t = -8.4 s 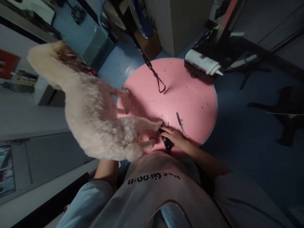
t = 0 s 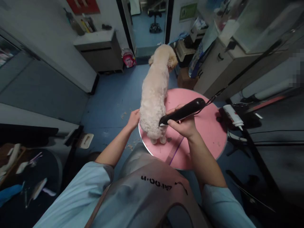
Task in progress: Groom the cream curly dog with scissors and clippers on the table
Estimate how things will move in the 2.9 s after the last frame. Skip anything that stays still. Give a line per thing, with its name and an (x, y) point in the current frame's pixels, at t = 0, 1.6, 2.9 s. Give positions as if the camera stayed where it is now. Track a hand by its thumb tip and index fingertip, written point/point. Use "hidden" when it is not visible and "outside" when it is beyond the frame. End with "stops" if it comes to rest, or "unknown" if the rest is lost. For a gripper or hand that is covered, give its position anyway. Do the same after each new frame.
black and white electric clippers: (182, 112) (139, 101) (133, 117)
cream curly dog: (155, 94) hidden (165, 81)
right hand: (169, 122)/(172, 114) (133, 104)/(141, 101) (134, 118)/(139, 114)

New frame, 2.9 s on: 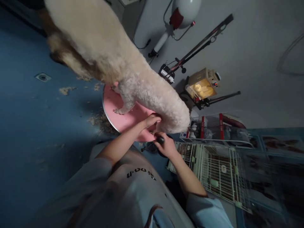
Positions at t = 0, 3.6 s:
black and white electric clippers: (160, 140) (141, 113)
cream curly dog: (133, 79) (137, 91)
left hand: (160, 119)/(159, 121) (117, 71)/(121, 74)
right hand: (159, 139)/(160, 132) (134, 106)/(143, 103)

